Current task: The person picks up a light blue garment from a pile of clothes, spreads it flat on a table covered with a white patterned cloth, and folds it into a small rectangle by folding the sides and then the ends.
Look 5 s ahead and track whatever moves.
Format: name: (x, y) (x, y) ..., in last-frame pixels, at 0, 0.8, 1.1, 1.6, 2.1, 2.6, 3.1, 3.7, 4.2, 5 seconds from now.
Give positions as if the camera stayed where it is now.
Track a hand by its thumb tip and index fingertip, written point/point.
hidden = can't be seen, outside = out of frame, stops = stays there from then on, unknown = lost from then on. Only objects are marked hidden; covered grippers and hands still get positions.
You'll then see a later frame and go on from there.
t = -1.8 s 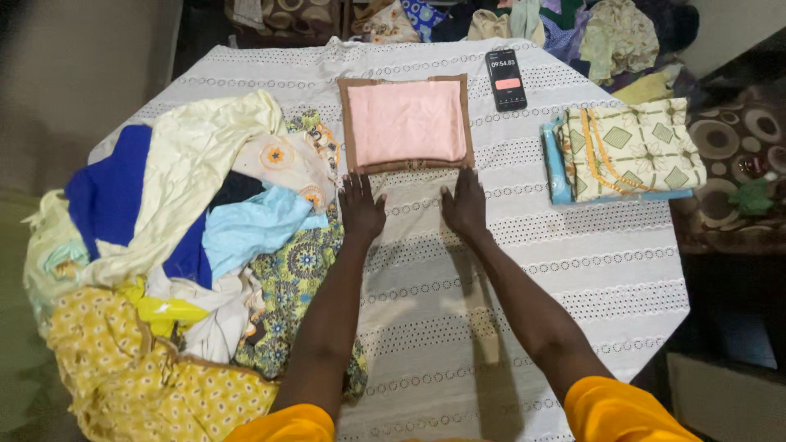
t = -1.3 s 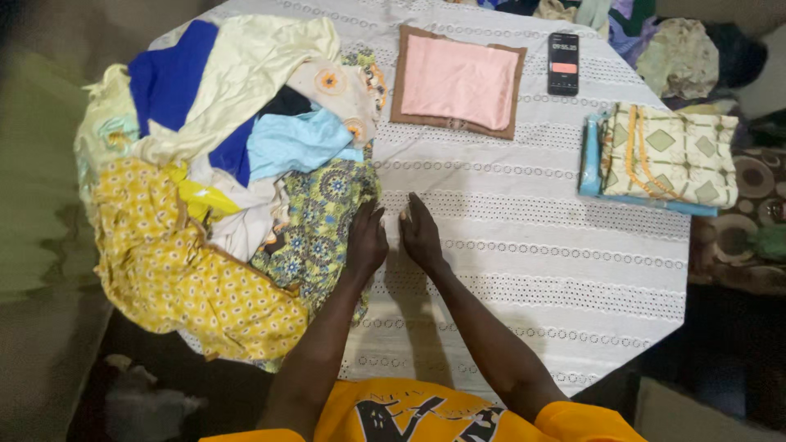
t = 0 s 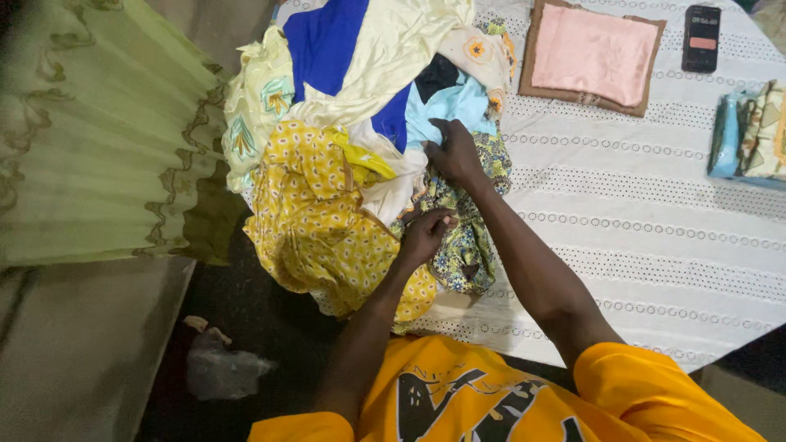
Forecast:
light blue garment: (447, 113) (443, 131) (444, 145) (446, 165) (434, 182) (448, 210) (450, 263) (506, 350) (577, 399) (558, 376)
left hand: (449, 219)/(453, 211) (402, 178)/(410, 170) (431, 179)/(442, 177) (456, 210)/(448, 190) (459, 268)/(453, 248) (416, 264)/(433, 243) (452, 321)/(449, 297) (491, 373)/(493, 340) (567, 387)/(590, 374) (589, 378)/(592, 382)
right hand: (425, 146)/(434, 121) (452, 177)/(455, 175) (486, 200)/(485, 203) (499, 222)/(484, 226) (449, 193)/(445, 169) (458, 277)/(449, 246) (481, 317)/(473, 286) (540, 408)/(546, 364) (616, 437)/(619, 431) (606, 386)/(605, 369)

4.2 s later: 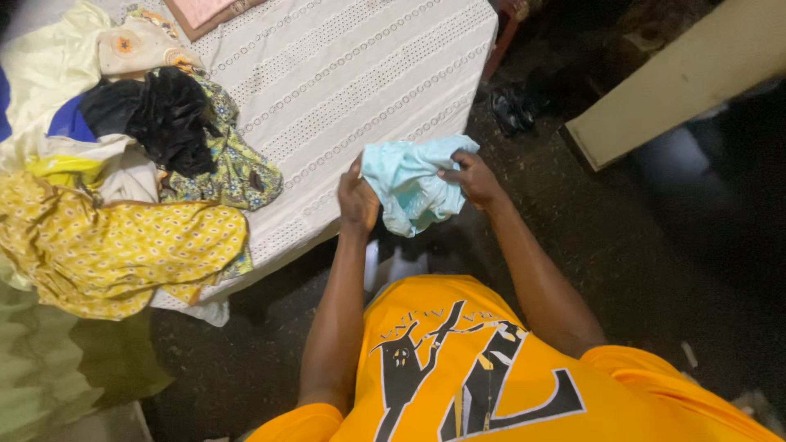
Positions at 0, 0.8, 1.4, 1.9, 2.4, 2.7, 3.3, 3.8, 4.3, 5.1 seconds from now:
light blue garment: (413, 182) (399, 179) (400, 200) (376, 195) (396, 150) (408, 163) (376, 181) (372, 172) (357, 171) (341, 130)
left hand: (356, 167)/(372, 148) (356, 146)/(368, 149) (375, 149)/(378, 149) (342, 169)/(345, 168) (388, 158)/(366, 139) (386, 137)/(381, 140) (353, 131)/(361, 159) (306, 147)/(325, 147) (269, 162)/(288, 158) (389, 146)/(365, 124)
right hand: (441, 176)/(443, 171) (429, 158)/(424, 150) (402, 163)/(389, 150) (414, 133)/(408, 129) (391, 107)/(394, 106) (384, 128)/(383, 121) (405, 157)/(405, 149) (417, 146)/(415, 148) (431, 144)/(432, 137) (372, 105)/(360, 117)

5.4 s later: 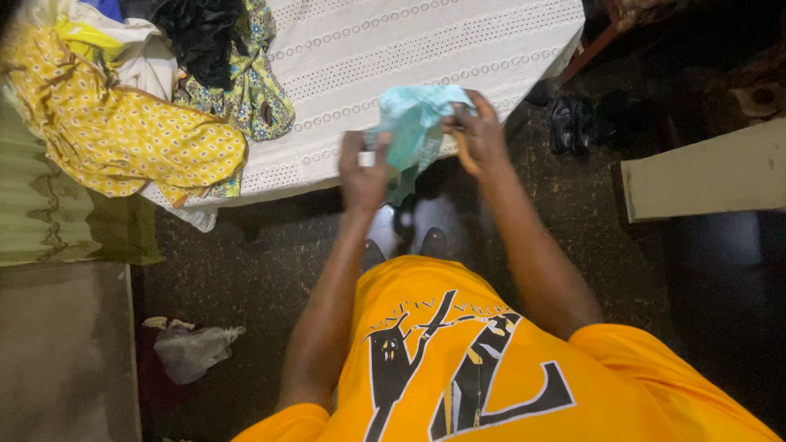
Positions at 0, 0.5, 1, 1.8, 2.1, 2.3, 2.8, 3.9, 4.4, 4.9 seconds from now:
light blue garment: (415, 126) (401, 122) (402, 112) (431, 60) (418, 90) (414, 116) (414, 112) (414, 112) (416, 90) (407, 85)
left hand: (387, 136)/(380, 143) (301, 107)/(294, 105) (280, 81)/(282, 78) outside outside outside/(329, 2) (347, 10)/outside (352, 26)/(335, 9) (334, 89)/(334, 85) (351, 145)/(342, 152)
right hand: (454, 101)/(461, 86) (517, 70)/(518, 75) (527, 27)/(518, 24) outside outside outside outside (460, 10)/outside (479, 69)/(487, 45) (473, 121)/(480, 99)

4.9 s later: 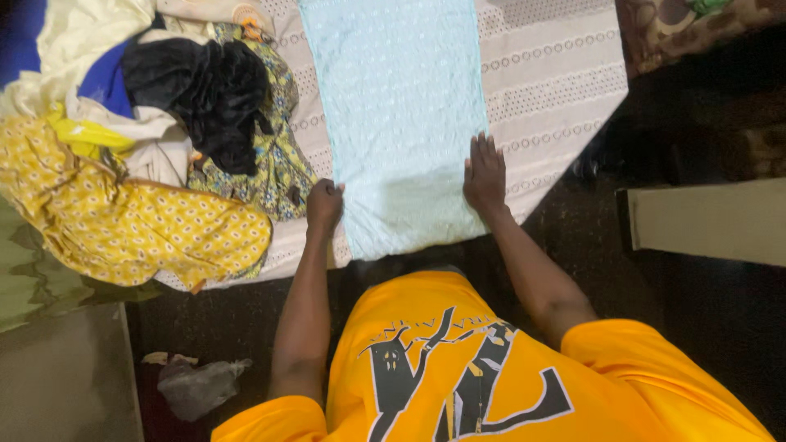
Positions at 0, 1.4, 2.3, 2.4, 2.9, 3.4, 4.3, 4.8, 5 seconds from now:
light blue garment: (399, 120) (409, 115) (409, 115) (409, 115) (409, 115) (409, 115) (439, 132) (432, 129) (422, 131)
left hand: (344, 187)/(336, 193) (387, 190)/(354, 168) (363, 95)/(346, 72) (356, 80)/(336, 58) (343, 53)/(322, 27) (348, 43)/(324, 16) (485, 19)/(472, 0) (464, 7)/outside (442, 4)/outside
right hand: (469, 161)/(475, 138) (457, 163)/(466, 136) (435, 105)/(431, 79) (434, 101)/(431, 75) (437, 54)/(435, 27) (454, 27)/outside (499, 116)/(503, 117) (490, 109)/(498, 104) (480, 110)/(487, 106)

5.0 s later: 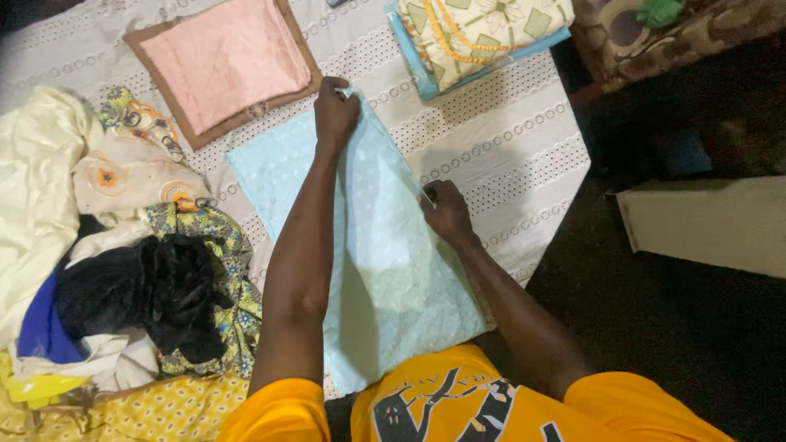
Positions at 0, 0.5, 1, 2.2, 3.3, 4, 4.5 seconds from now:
light blue garment: (366, 239) (340, 254) (294, 260) (299, 242) (309, 261) (298, 268) (299, 267)
left hand: (352, 97)/(344, 87) (306, 117)/(295, 109) (231, 137)/(219, 132) (211, 156)/(200, 151) (259, 257)/(264, 247) (250, 252)/(254, 241) (258, 270)/(256, 251)
right hand: (421, 198)/(427, 191) (380, 216)/(385, 206) (283, 242)/(291, 241) (260, 255)/(258, 252) (288, 274)/(274, 266) (289, 305)/(280, 292) (289, 298)/(280, 292)

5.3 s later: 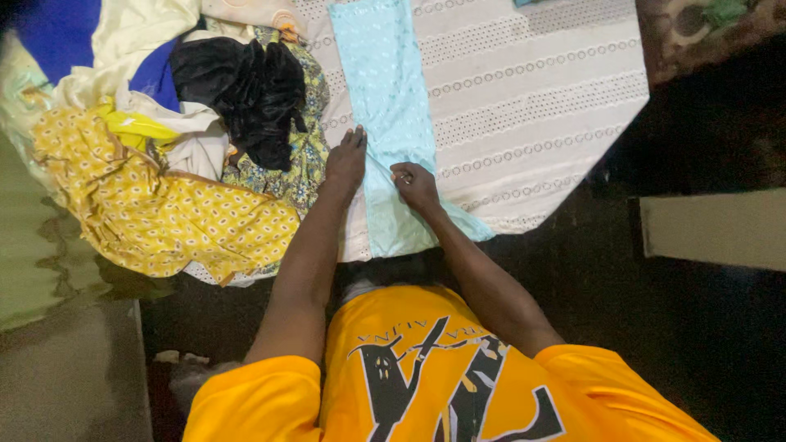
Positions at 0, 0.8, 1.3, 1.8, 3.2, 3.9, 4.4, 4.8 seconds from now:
left hand: (356, 153)/(362, 133) (358, 133)/(363, 112) (379, 206)/(367, 204) (371, 210)/(371, 206) (405, 201)/(395, 179) (411, 203)/(405, 180) (412, 175)/(398, 146) (404, 112)/(386, 84)
right hand: (394, 176)/(396, 168) (392, 226)/(393, 216) (390, 220)/(389, 214) (443, 190)/(447, 190) (414, 200)/(406, 183) (423, 176)/(412, 156) (418, 163)/(410, 142) (411, 103)/(401, 81)

